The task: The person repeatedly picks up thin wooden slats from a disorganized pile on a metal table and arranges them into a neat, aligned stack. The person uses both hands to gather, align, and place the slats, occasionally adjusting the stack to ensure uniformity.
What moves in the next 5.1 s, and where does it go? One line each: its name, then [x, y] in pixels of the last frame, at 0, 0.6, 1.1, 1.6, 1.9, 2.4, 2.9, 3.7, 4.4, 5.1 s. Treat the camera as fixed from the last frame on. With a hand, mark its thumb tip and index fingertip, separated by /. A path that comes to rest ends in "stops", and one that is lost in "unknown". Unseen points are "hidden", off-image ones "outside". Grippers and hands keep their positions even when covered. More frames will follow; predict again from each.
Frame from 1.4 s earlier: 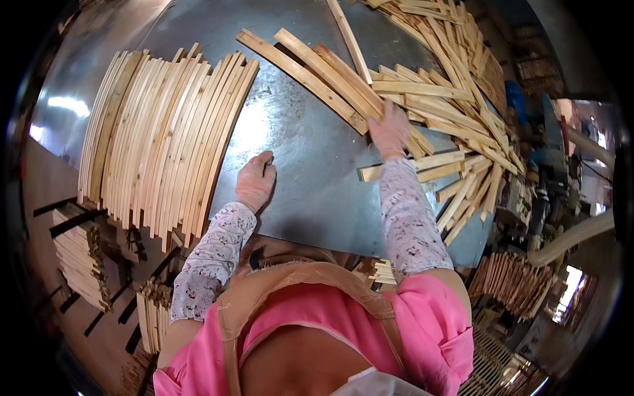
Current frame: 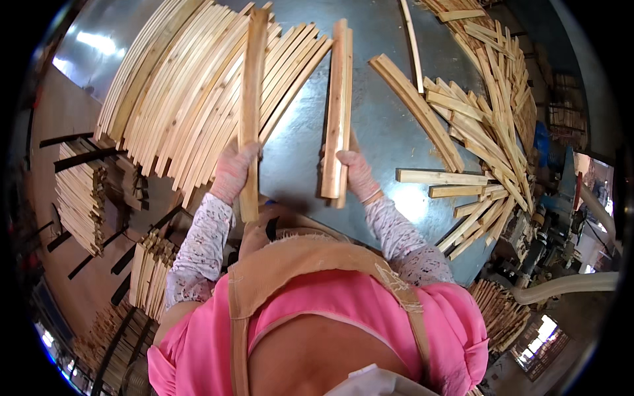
tan wooden slat: [251, 114] [347, 119] [408, 303] hidden hidden hidden hidden hidden hidden hidden
small bunch of wooden slats: [338, 114] [285, 124] [285, 124] [285, 124] [285, 124] [285, 124] [285, 124] hidden hidden hidden
pair of reddish wooden slats: [420, 109] [420, 109] [420, 109] [420, 109] [420, 109] [420, 109] [420, 109] [420, 109] [396, 108] [357, 118]
pale wooden slat: [442, 177] [442, 177] [442, 177] [450, 217] [454, 187] [390, 189] [332, 162] [283, 131] stops
long pale wooden slat: [412, 45] [412, 45] [412, 45] [412, 45] [412, 45] [375, 172] [329, 161] [277, 128] stops
yellowish wooden slat: hidden hidden [471, 214] [471, 214] [471, 214] [466, 199] [432, 140] [340, 93] [291, 131] [291, 131]
left hand: [257, 146]/[257, 141] [336, 161]/[332, 150] [410, 232]/[423, 214] [424, 251]/[440, 234] [415, 212]/[431, 195] [351, 223]/[349, 205] [294, 228]/[288, 204] [307, 161]/[299, 138] [237, 123]/[230, 102] [338, 157]/[328, 142]
right hand: [338, 154]/[342, 123] [350, 147]/[342, 138] [408, 300]/[409, 298] [379, 277]/[380, 276] [425, 304]/[425, 304] [446, 208]/[453, 195] [438, 166]/[444, 146] [350, 71]/[341, 79] [402, 127]/[421, 107] [352, 140]/[354, 144]

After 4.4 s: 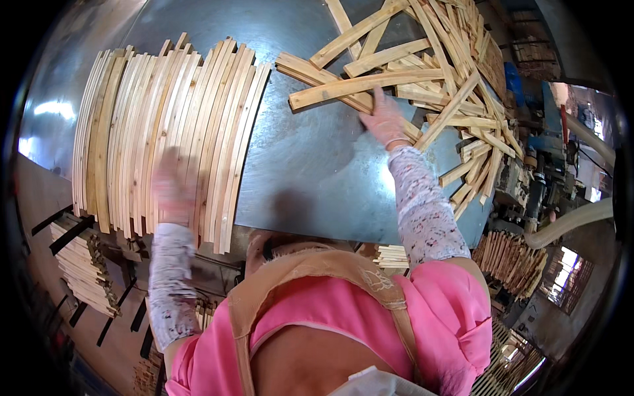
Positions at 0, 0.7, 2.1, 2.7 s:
pair of reddish wooden slats: [349, 95] [310, 119] [338, 65] [275, 115]
thin wooden slat: hidden hidden [410, 101] [289, 119]
left hand: [190, 164]/[177, 147] [299, 165]/[286, 153] [332, 107]/[322, 87] [280, 195]/[264, 163]
right hand: [359, 113]/[374, 87] [310, 143]/[314, 145] [403, 87]/[419, 76] [342, 121]/[338, 106]

